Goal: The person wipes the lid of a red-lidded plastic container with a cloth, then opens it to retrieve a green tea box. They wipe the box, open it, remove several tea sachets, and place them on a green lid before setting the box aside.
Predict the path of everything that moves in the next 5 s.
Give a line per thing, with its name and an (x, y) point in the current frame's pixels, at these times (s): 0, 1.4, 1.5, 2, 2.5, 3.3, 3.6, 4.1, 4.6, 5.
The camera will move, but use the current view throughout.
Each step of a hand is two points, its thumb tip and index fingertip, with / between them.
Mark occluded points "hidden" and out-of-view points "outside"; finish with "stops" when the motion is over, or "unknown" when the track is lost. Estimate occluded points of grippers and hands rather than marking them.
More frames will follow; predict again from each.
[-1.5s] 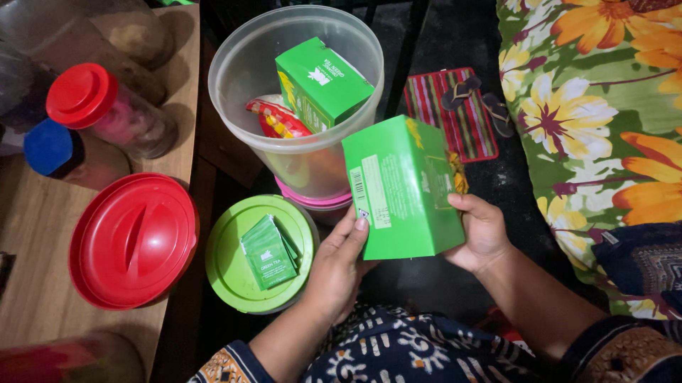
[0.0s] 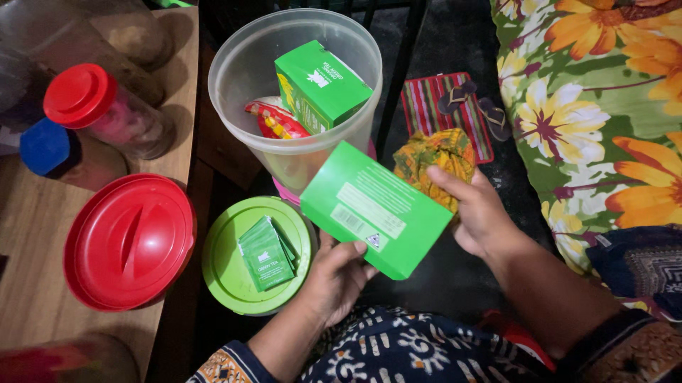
green tea box: (375, 210) (372, 203) (374, 201) (393, 218) (400, 230) (405, 234) (406, 233) (405, 229) stops
left hand: (362, 245)/(349, 201) (374, 246)/(354, 213) (375, 245)/(355, 212) (374, 258)/(292, 195) (380, 291)/(321, 184) (383, 299)/(331, 186) (384, 298)/(334, 187) (382, 285)/(342, 191) (382, 282)/(343, 194) (380, 279)/(339, 197)
right hand: (434, 171)/(432, 152) (430, 207)/(423, 157) (431, 205)/(425, 157) (445, 202)/(448, 142) (449, 202)/(444, 145) (451, 201)/(446, 144) (452, 201)/(447, 144) (451, 199)/(450, 143) (449, 201)/(446, 144) (445, 190)/(446, 143)

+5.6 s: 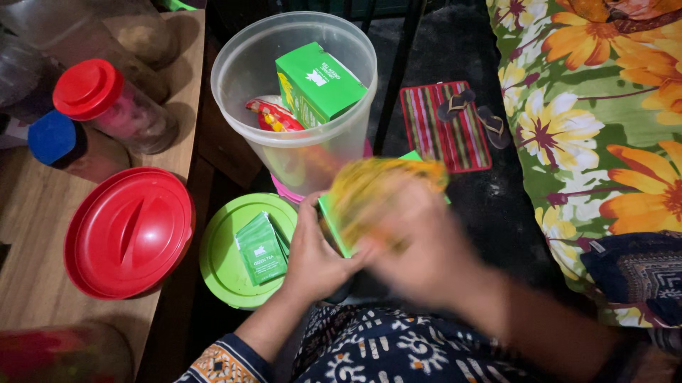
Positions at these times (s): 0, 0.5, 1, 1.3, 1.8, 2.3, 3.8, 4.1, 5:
green tea box: (378, 205) (373, 221) (383, 217) (377, 226) (372, 210) (391, 208) (371, 232) (282, 238) (30, 203)
yellow-orange patterned cloth: (382, 189) (390, 183) (445, 138) (402, 164) (402, 170) (442, 156) (417, 174) (377, 217) (149, 205)
left hand: (375, 248)/(327, 193) (377, 247)/(329, 194) (351, 220)/(342, 215) (354, 223)/(344, 215) (351, 220)/(352, 216) (353, 228)/(364, 213) (350, 240)/(342, 206) (257, 249)/(253, 213) (78, 214)/(47, 247)
right hand: (368, 243)/(367, 202) (367, 235)/(358, 213) (437, 173)/(446, 151) (387, 212)/(379, 187) (387, 216)/(372, 192) (427, 173)/(432, 140) (410, 203)/(404, 163) (364, 196)/(354, 201) (125, 212)/(127, 208)

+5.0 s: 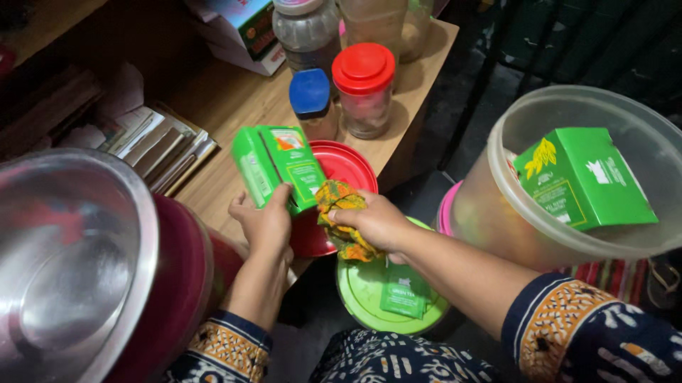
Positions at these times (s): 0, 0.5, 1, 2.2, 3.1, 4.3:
green tea box: (277, 167) (216, 128) (235, 120) (250, 131) stops
yellow-orange patterned cloth: (345, 218) (348, 220) (366, 208) (431, 230) (425, 251) (429, 243)
bunch of green tea sachets: (406, 289) (406, 289) (406, 289) (379, 264) (375, 281) (379, 271)
left hand: (286, 183)/(244, 188) (246, 149)/(190, 158) (244, 148)/(191, 139) (385, 282)/(374, 262) (358, 281)/(376, 281) (362, 267)/(376, 262)
right hand: (329, 215)/(325, 206) (332, 216)/(328, 210) (354, 205)/(352, 195) (422, 248)/(423, 228) (409, 272)/(403, 239) (408, 264)/(407, 233)

